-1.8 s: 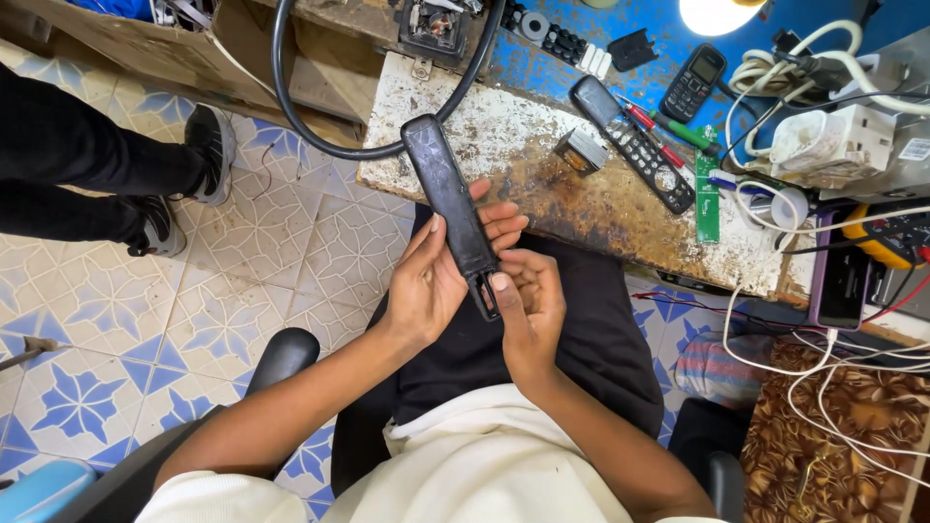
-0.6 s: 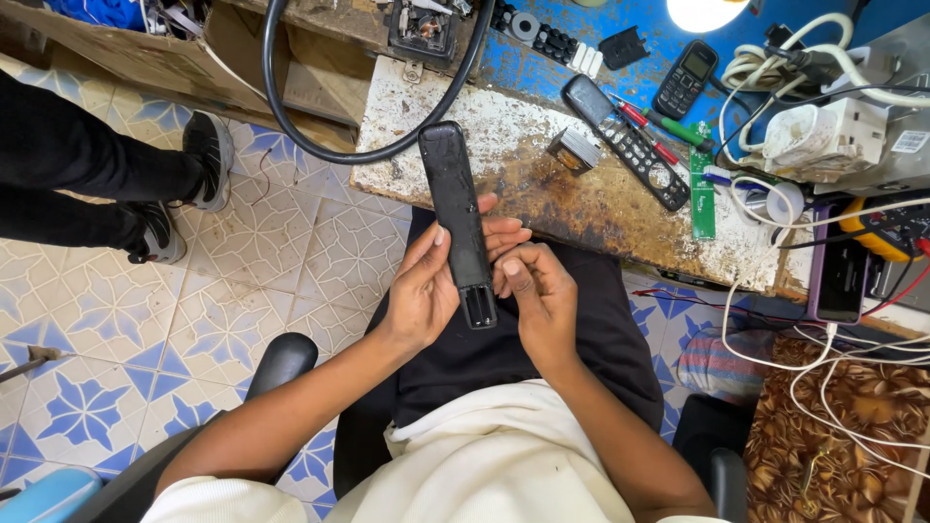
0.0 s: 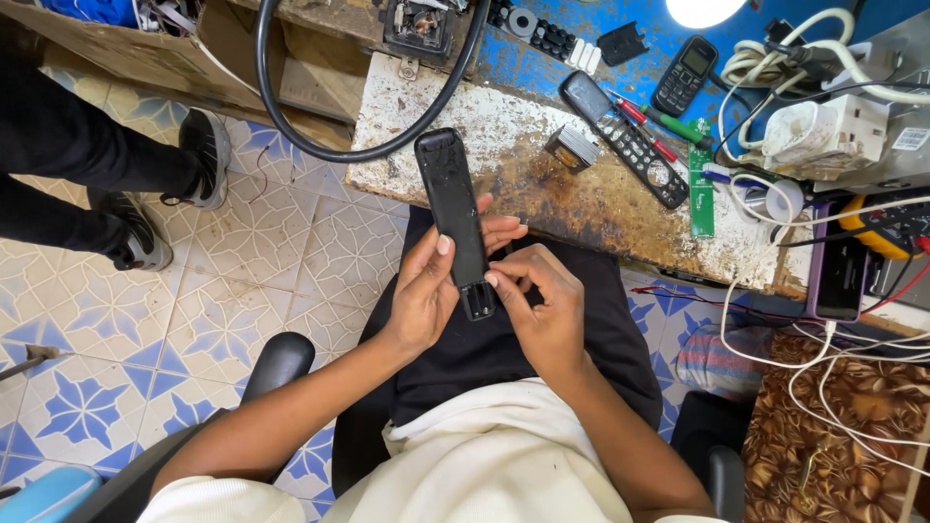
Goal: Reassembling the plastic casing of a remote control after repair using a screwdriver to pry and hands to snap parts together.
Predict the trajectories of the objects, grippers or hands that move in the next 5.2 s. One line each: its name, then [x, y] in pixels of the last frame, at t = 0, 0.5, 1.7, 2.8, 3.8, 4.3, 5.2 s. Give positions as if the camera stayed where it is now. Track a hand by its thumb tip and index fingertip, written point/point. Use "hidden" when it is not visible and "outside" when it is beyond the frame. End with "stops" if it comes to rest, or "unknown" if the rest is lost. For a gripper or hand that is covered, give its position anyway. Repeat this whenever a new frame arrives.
black remote control back casing: [455, 221] [455, 223] [462, 238] [460, 246] [441, 225] [432, 236] [435, 219]
soldering iron with black and silver handle: hidden hidden hidden hidden hidden [899, 322] [559, 331]
left hand: [447, 240]/[486, 195] [446, 234]/[487, 195] [445, 233]/[485, 223] [448, 241]/[477, 262] [429, 210]/[468, 217] [418, 221]/[448, 235] [423, 207]/[432, 236]
right hand: [492, 272]/[492, 269] [534, 258]/[525, 271] [482, 287]/[467, 297] [468, 297]/[462, 292] unknown

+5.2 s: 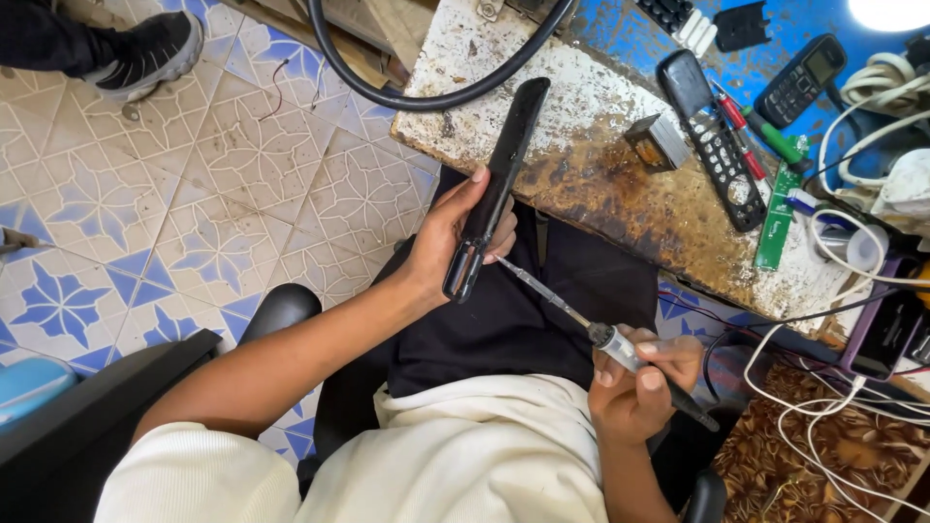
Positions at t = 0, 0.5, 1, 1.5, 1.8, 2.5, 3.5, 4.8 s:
soldering iron with black and silver handle: [607, 340] [593, 332] stops
right hand: [648, 366]/[643, 356] [629, 364]/[627, 351] stops

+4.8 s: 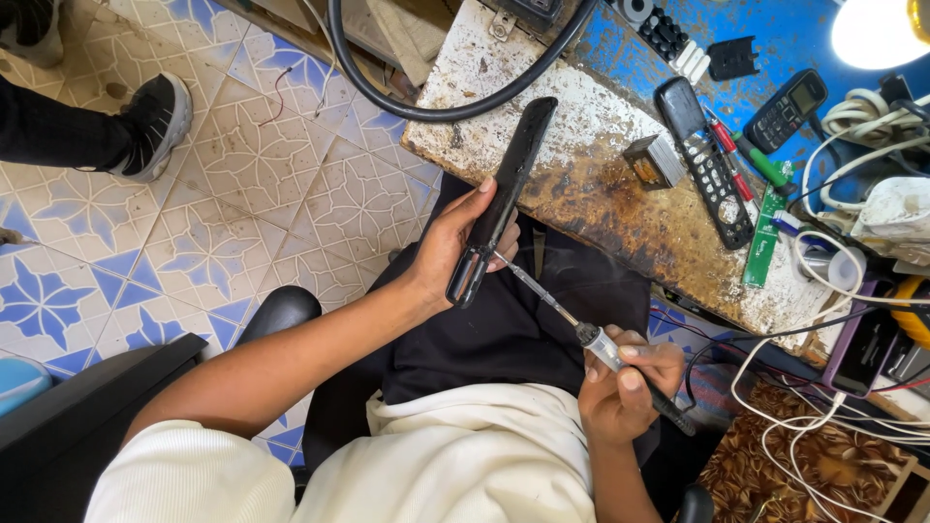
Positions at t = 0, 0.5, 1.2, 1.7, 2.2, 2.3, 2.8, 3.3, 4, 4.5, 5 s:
left hand: [495, 184]/[494, 216] [495, 184]/[495, 214] [495, 183]/[496, 216] [497, 183]/[494, 216] [499, 185]/[504, 212] [499, 186]/[505, 212] [498, 186]/[515, 211] [501, 189]/[507, 217] [503, 191]/[496, 224] stops
right hand: [628, 367]/[625, 356] [629, 367]/[624, 357] [629, 368]/[628, 357] [631, 372]/[629, 362] [638, 375]/[639, 367] [636, 374]/[636, 365] [638, 377]/[637, 368] stops

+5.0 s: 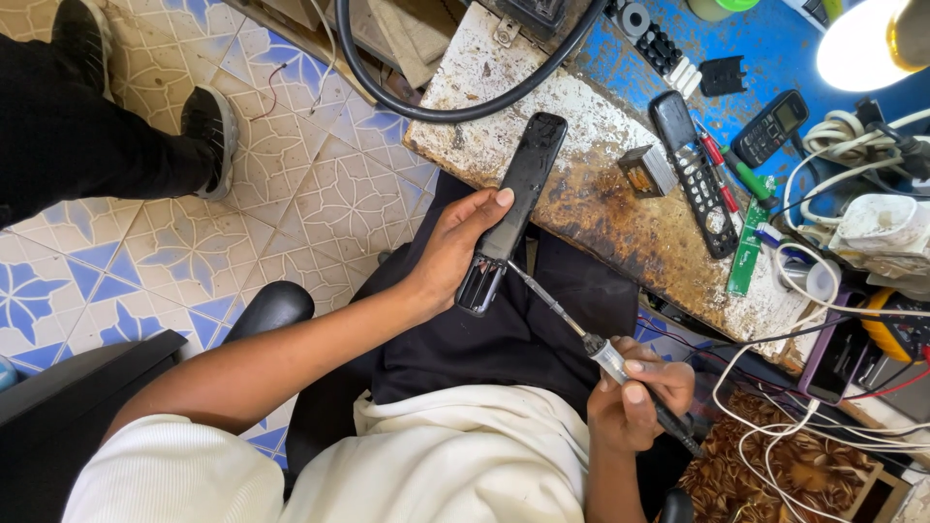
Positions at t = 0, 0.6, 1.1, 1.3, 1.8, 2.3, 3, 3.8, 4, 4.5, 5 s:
soldering iron with black and silver handle: [600, 349] [604, 350] [600, 348] [594, 347] [593, 348] [615, 349] [631, 355] [589, 352] stops
left hand: [509, 193]/[498, 228] [504, 193]/[518, 216] [494, 186]/[505, 221] [493, 185]/[506, 218] [492, 185]/[502, 219] [504, 195]/[513, 212] [505, 199]/[516, 241] [505, 196]/[498, 221] stops
right hand: [634, 384]/[634, 376] [638, 384]/[636, 376] [634, 379]/[633, 371] [629, 378]/[627, 369] [628, 378]/[624, 367] [649, 384]/[650, 371] [667, 391]/[664, 378] [623, 386]/[622, 371] [619, 384]/[618, 369] stops

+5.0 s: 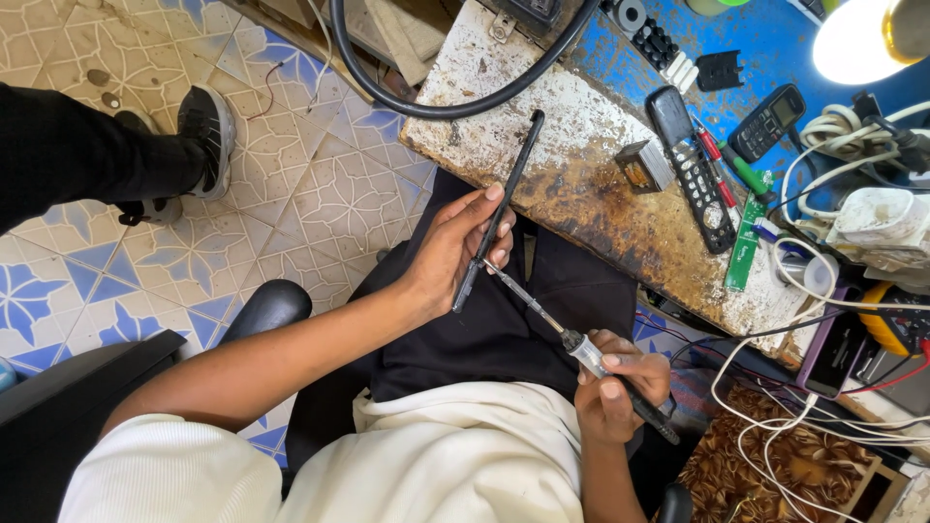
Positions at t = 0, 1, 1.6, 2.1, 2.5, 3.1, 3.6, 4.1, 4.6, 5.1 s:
soldering iron with black and silver handle: [578, 346] [587, 369] [576, 365] stops
left hand: [499, 191]/[491, 217] [491, 193]/[529, 204] [497, 196]/[521, 228] stops
right hand: [611, 378]/[611, 368] [626, 407]/[623, 391] [608, 405]/[608, 385] [594, 401]/[593, 379] [602, 399]/[603, 381] [604, 398]/[605, 383] [602, 399]/[602, 384] [600, 399]/[601, 384] stops

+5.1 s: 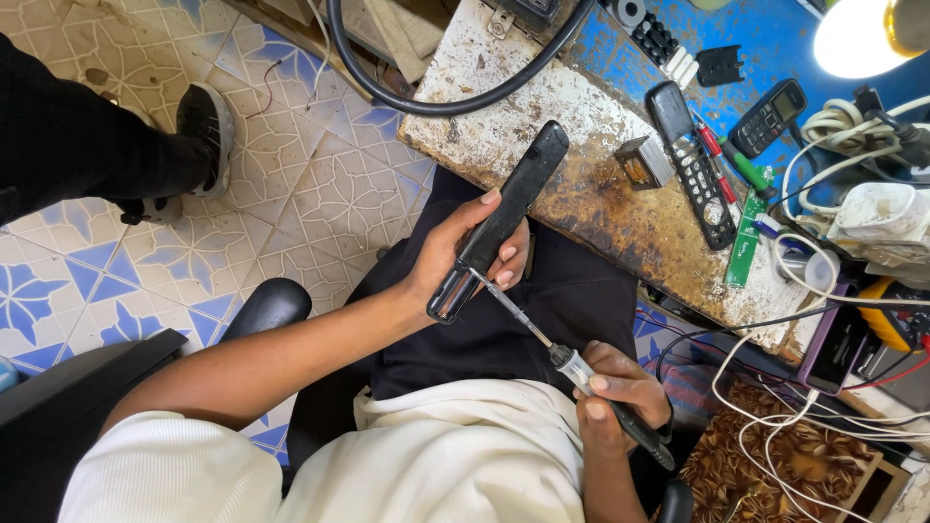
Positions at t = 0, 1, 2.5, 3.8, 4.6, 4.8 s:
right hand: [595, 401]/[594, 383] [598, 400]/[597, 385] [605, 401]/[603, 389] [587, 409]/[588, 395] stops

